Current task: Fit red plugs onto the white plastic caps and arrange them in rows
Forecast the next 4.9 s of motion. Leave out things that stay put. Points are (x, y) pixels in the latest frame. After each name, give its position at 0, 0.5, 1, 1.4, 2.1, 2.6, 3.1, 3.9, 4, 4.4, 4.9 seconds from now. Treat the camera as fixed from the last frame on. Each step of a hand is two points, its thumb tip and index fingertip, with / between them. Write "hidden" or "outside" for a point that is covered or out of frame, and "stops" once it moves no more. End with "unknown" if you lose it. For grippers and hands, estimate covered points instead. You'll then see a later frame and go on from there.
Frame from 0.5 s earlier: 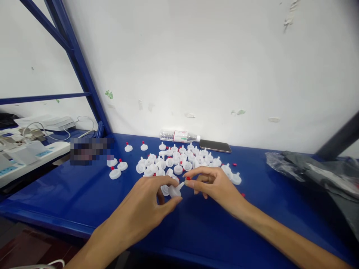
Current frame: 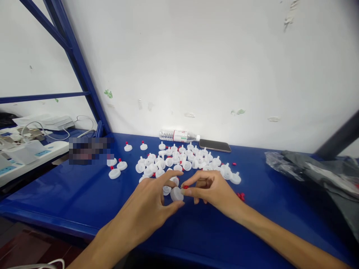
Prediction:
white plastic cap: (177, 194) (180, 192) (128, 183) (130, 181) stops
white plastic cap: (166, 190) (166, 190) (166, 190) (166, 190) (163, 190) (161, 192) (160, 191) (158, 190) (158, 191) (166, 191) (176, 195)
white plastic cap: (174, 181) (174, 181) (174, 181) (174, 181) (175, 190) (179, 196) (185, 190) (182, 181) stops
small red plug: (186, 188) (187, 184) (135, 174) (134, 173) (130, 174) (127, 175) stops
small red plug: hidden hidden hidden hidden hidden hidden (176, 195) (176, 195) (176, 199) (181, 191) (182, 187)
left hand: (180, 200)/(184, 176) (185, 199)/(188, 178) (133, 183)/(137, 174) (130, 182)/(134, 175) (159, 185)/(163, 177) (160, 195)/(166, 188) (161, 194)/(164, 191) (158, 194)/(160, 189) (158, 194)/(163, 185) (166, 197)/(170, 188) (179, 202)/(180, 188)
right hand: (182, 192)/(183, 188) (184, 189)/(181, 184) (192, 169)/(190, 173) (189, 173)/(188, 177) (182, 196)/(175, 180) (180, 202)/(178, 189) (188, 190)/(184, 189) (184, 194)/(178, 190) (179, 201)/(175, 197) (180, 193)/(180, 193) (182, 192)/(183, 189)

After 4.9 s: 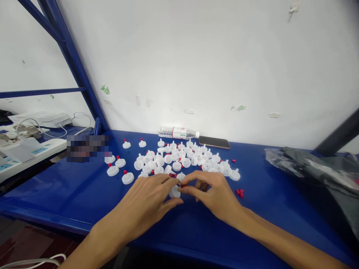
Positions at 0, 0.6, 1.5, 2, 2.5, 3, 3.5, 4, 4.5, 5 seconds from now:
white plastic cap: (174, 192) (133, 155) (101, 174) stops
white plastic cap: (143, 179) (143, 179) (143, 179) (141, 178) (155, 194) (160, 187) (168, 190) (169, 190) (175, 188) (150, 159)
small red plug: (180, 185) (137, 148) (111, 161) (98, 168) stops
small red plug: (172, 187) (172, 187) (172, 187) (172, 187) (172, 187) (178, 186) (179, 184) (179, 184) (183, 181) (154, 154)
left hand: (178, 199)/(179, 185) (146, 158)/(145, 147) (110, 165)/(106, 160) (142, 179)/(143, 176) (156, 193)/(155, 192) (159, 192)/(165, 184) (169, 194)/(173, 186) (169, 194)/(175, 188) (175, 194)/(185, 175) (155, 168)/(154, 153)
right hand: (181, 189)/(181, 186) (192, 169)/(190, 165) (191, 174)/(186, 172) (190, 175)/(185, 174) (179, 194)/(171, 184) (180, 188)/(178, 189) (180, 184)/(179, 187) (180, 183)/(180, 188) (182, 181)/(186, 179) (185, 175)/(187, 179)

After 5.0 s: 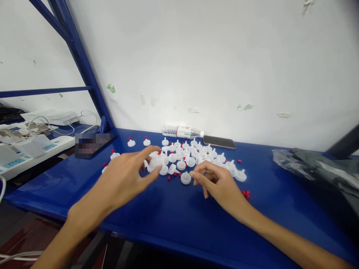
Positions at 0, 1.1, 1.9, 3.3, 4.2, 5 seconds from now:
white plastic cap: (155, 157) (135, 164) (131, 157) stops
white plastic cap: hidden (145, 162) (145, 162) (140, 157) (179, 206) (180, 210)
small red plug: (159, 152) (139, 157) hidden hidden (128, 151) (128, 151)
small red plug: hidden hidden hidden hidden (245, 189) (178, 206)
left hand: (161, 167)/(160, 152) (139, 165)/(141, 157) (137, 161)/(135, 162) (143, 159)/(143, 153) (176, 211)/(182, 202) (178, 215)/(181, 185)
right hand: (190, 174)/(193, 178) (192, 172)/(191, 183) (192, 174)/(189, 184) (196, 172)/(193, 172) (249, 195)/(248, 196) (180, 208)/(174, 208)

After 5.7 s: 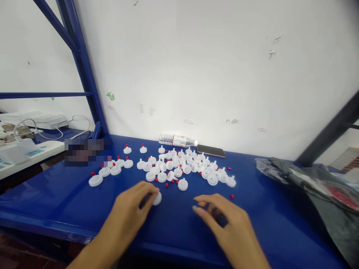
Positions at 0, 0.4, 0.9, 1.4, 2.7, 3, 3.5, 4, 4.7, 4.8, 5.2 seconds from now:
white plastic cap: (183, 185) (183, 185) (183, 185) (183, 185) (183, 185) (183, 185) (183, 185) (183, 185) (185, 208) (186, 210) (187, 213)
white plastic cap: (156, 198) (127, 176) (127, 177) stops
white plastic cap: (141, 165) (141, 165) (138, 164) (158, 197) (173, 214) (155, 192) (124, 173) (129, 173) stops
small red plug: (138, 179) (125, 170) (125, 171) stops
small red plug: (232, 197) (232, 197) (232, 197) (232, 197) (232, 197) (232, 197) (233, 195) (226, 196) (210, 198) (200, 201) (187, 205)
small red plug: hidden hidden hidden hidden (176, 205) (155, 185) (140, 176) (125, 167) stops
left hand: (155, 192)/(157, 196) (125, 171)/(126, 164) (139, 161)/(141, 157) (157, 192)/(156, 194) (176, 219)/(181, 204) (156, 192)/(158, 186) (124, 172)/(124, 170) (177, 184)/(177, 170) (185, 212)/(189, 194) (184, 215)/(189, 190) (184, 218)/(190, 188)
right hand: (198, 207)/(196, 202) (233, 207)/(233, 201) (238, 205)/(239, 201) (242, 204)/(236, 202) (177, 205)/(176, 208) (183, 202)/(183, 205) (233, 192)/(233, 190) (228, 194)/(227, 200) (212, 198)/(209, 199) (200, 200)/(197, 201) (188, 207)/(182, 209)

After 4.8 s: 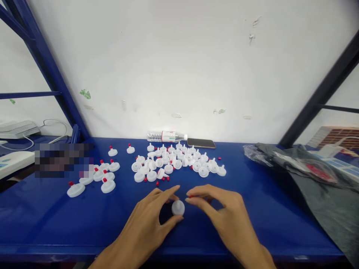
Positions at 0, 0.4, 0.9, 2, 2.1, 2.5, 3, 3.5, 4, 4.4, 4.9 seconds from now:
white plastic cap: (178, 208) (179, 210) (175, 213) (108, 172) (108, 172) hidden hidden hidden (109, 171) stops
white plastic cap: (136, 167) (136, 167) (136, 167) (136, 167) (136, 167) (134, 167) (130, 173) (134, 175) (181, 206) (180, 210) (178, 211)
small red plug: (189, 197) (176, 204) (177, 204) (104, 171) hidden hidden hidden hidden (106, 166) stops
small red plug: hidden hidden (145, 183) (145, 183) (145, 183) (145, 183) (145, 183) (145, 183) (145, 183) (149, 183) (160, 195)
left hand: (176, 213)/(180, 187) (177, 216)/(180, 185) (177, 212)/(185, 193) (107, 173)/(108, 168) (108, 172)/(110, 166) (131, 171)/(138, 162) (126, 172)/(128, 170) (133, 175)/(137, 170) (160, 198)/(166, 194) (147, 185)/(152, 183) (162, 196)/(163, 194)
right hand: (190, 196)/(186, 198) (178, 205)/(172, 208) (179, 206)/(178, 201) (182, 207)/(176, 199) (182, 206)/(175, 199) (182, 205)/(176, 202) (182, 205)/(176, 203) (180, 203)/(174, 200) (175, 212)/(174, 202) (176, 215)/(174, 203) (175, 221)/(172, 195)

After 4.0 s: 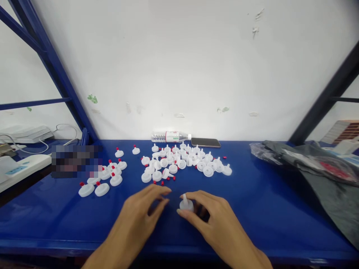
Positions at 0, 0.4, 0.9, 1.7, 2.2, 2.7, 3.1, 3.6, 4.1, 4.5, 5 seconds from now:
white plastic cap: (186, 205) (185, 208) (183, 210) (134, 189) (128, 183) stops
white plastic cap: (146, 177) (146, 177) (146, 177) (146, 177) (146, 177) (163, 200) (184, 214) (184, 214) (185, 213) (186, 213) (157, 199)
small red plug: (155, 182) (155, 183) (165, 194) (134, 182) (129, 180) (124, 177) stops
small red plug: (163, 183) (163, 183) (163, 183) (163, 183) (163, 183) (163, 183) (163, 183) (160, 187) (169, 197) (178, 207) (159, 192)
left hand: (165, 197)/(171, 193) (153, 184)/(158, 182) (167, 195)/(169, 194) (137, 183)/(138, 183) (141, 176)/(140, 166) (161, 194)/(159, 198) (164, 188)/(166, 181) (158, 188)/(162, 184) (169, 197)/(171, 195) (179, 209)/(181, 210) (159, 193)/(161, 193)
right hand: (181, 211)/(179, 201) (181, 214)/(179, 202) (181, 220)/(177, 195) (180, 219)/(174, 197) (182, 216)/(175, 198) (176, 228)/(173, 196) (177, 225)/(174, 206) (178, 226)/(174, 207) (179, 223)/(174, 198) (181, 222)/(175, 191) (180, 221)/(176, 190)

